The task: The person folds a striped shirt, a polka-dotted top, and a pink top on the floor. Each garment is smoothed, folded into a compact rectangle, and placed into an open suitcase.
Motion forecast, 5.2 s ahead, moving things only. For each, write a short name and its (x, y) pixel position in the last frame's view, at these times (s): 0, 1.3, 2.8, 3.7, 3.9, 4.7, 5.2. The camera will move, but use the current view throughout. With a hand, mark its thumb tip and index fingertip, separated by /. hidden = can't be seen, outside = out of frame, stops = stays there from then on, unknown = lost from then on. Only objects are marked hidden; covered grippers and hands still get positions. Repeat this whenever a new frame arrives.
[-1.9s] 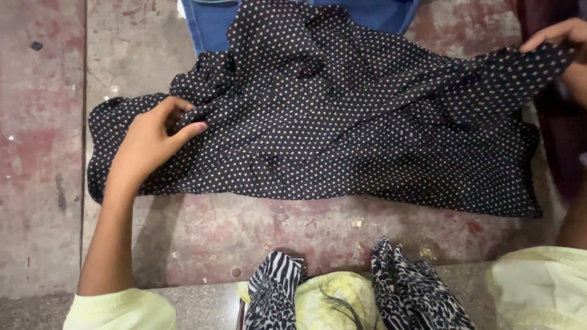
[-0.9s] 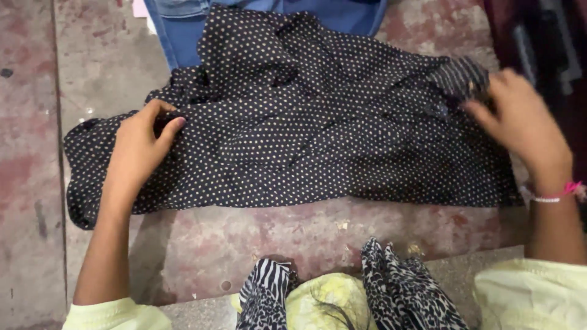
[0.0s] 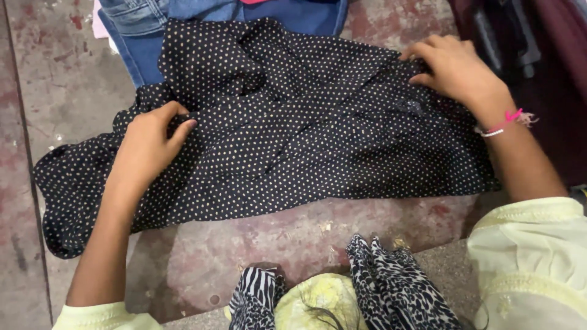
black polka-dotted top: (275, 128) (275, 127) (272, 133) (262, 135) (271, 135) (274, 160) (277, 158)
left hand: (192, 122)/(183, 112) (188, 126)/(174, 114) (167, 222)/(168, 213) (118, 228)/(86, 225) (118, 234)/(96, 239) (198, 223)/(192, 202) (243, 189)/(236, 183)
right hand: (415, 81)/(409, 55) (411, 69)/(412, 45) (507, 172)/(494, 151) (478, 195)/(482, 186) (510, 202)/(505, 195) (445, 165)/(445, 156) (405, 136)/(416, 132)

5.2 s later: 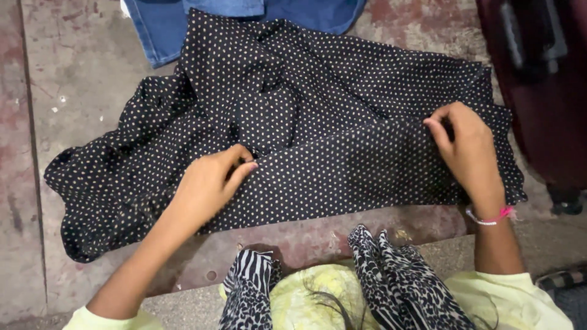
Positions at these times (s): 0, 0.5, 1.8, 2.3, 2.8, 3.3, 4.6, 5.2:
black polka-dotted top: (289, 138) (290, 136) (302, 125) (292, 158) (287, 171) (284, 167) (273, 152) (278, 145)
left hand: (253, 167)/(246, 161) (238, 166)/(231, 162) unknown
right hand: (421, 123)/(432, 120) (423, 114)/(432, 115) (451, 32)/(454, 6) (517, 110)/(500, 94) (469, 118)/(460, 99) (469, 95)/(480, 94) (450, 66)/(451, 48) (313, 208)/(295, 174)

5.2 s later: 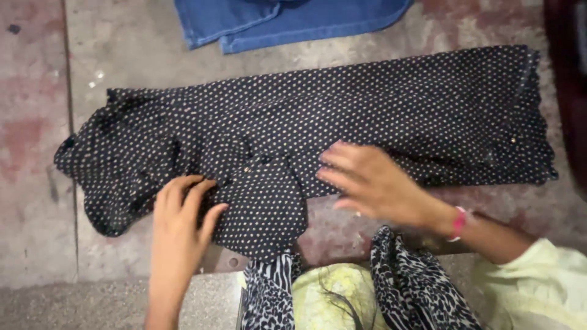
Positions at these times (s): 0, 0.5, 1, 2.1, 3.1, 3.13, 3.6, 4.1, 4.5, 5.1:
black polka-dotted top: (307, 138) (296, 143) (297, 145) (295, 139) (296, 138) (296, 138) (306, 136) (311, 133) (296, 140) (287, 144)
left hand: (223, 201)/(208, 180) (230, 238)/(236, 225) (250, 203)/(244, 176) (195, 119)/(187, 114) (174, 101)/(173, 96) (174, 102)/(173, 95) (155, 111)/(167, 104) (109, 187)/(71, 178) (132, 219)/(79, 205) (116, 215)/(115, 201)
right hand: (336, 205)/(322, 169) (288, 239)/(268, 209) (381, 172)/(385, 153) (470, 97)/(479, 93) (473, 85)/(481, 73) (472, 86)/(482, 71) (454, 107)/(464, 91) (407, 111)/(409, 85) (253, 125)/(237, 103) (180, 142)/(161, 113)

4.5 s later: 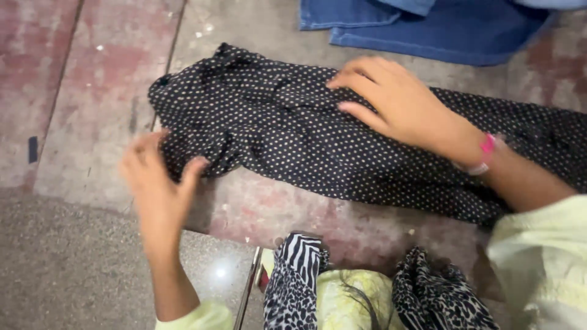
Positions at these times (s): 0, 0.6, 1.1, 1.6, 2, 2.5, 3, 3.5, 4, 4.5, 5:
black polka-dotted top: (371, 138) (362, 139) (359, 140) (357, 141) (361, 136) (359, 142) (360, 132) (355, 125) (329, 133) (241, 120) (252, 120)
left hand: (201, 162)/(166, 134) (184, 155)/(190, 142) (153, 159)/(156, 139) (205, 136)/(202, 122) (250, 115)/(247, 97) (371, 165)/(381, 128) (463, 204)/(484, 161) (516, 129)/(511, 139) (327, 106)/(344, 103) (112, 78)/(125, 77) (124, 72)/(137, 72)
right hand: (343, 110)/(336, 85) (263, 107)/(258, 75) (265, 110)/(258, 105) (264, 104)/(255, 89) (377, 131)/(367, 102) (559, 173)/outside (567, 166)/outside (517, 179)/(534, 119) (522, 174)/(506, 135) (410, 130)/(399, 96) (380, 133)/(373, 88)

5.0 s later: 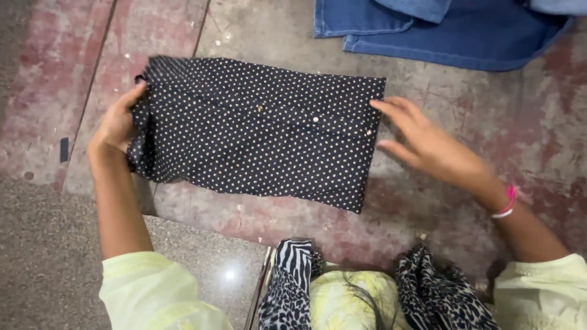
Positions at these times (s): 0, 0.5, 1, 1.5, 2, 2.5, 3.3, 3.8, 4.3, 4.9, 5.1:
black polka-dotted top: (257, 131) (253, 130) (316, 129) (426, 132) (369, 134) (345, 137) (341, 133) (342, 135) (407, 160) (414, 150) (409, 155)
left hand: (136, 88)/(148, 88) (275, 141)/(273, 101) (338, 147)/(335, 101) (417, 167)/(420, 111) (340, 105)/(365, 108) (305, 137)/(310, 132) (361, 207)/(367, 154) (345, 188)/(365, 153) (328, 148)/(342, 140) (388, 152)/(387, 103) (384, 142)/(390, 105)
right hand: (381, 145)/(373, 101) (358, 162)/(324, 153) (439, 155)/(409, 147) (541, 153)/(542, 129) (391, 137)/(371, 138) (423, 147)/(425, 112) (382, 187)/(375, 155) (398, 117)/(374, 104) (489, 119)/(505, 81) (427, 149)/(443, 100) (454, 142)/(451, 111)

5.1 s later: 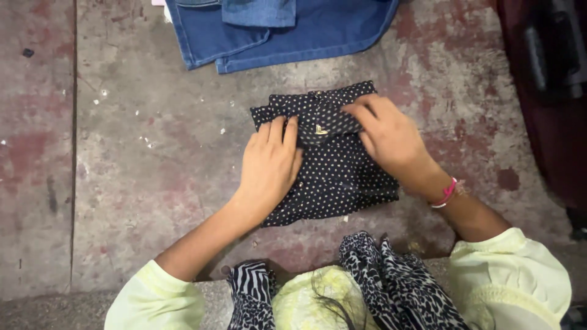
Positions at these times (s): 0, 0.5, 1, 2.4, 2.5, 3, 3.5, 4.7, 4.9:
left hand: (301, 150)/(293, 115) (269, 106)/(282, 107) (276, 155)/(278, 136) (294, 172)/(313, 146) (292, 177)/(309, 150) (292, 186)/(310, 157) (296, 136)/(293, 88) (288, 147)/(290, 137) (284, 104)/(278, 89)
right hand: (360, 131)/(346, 105) (365, 92)/(355, 101) (377, 143)/(381, 141) (376, 153)/(360, 143) (376, 160)/(361, 150) (377, 161)/(361, 150) (350, 127)/(350, 80) (384, 132)/(378, 131) (381, 99)/(375, 90)

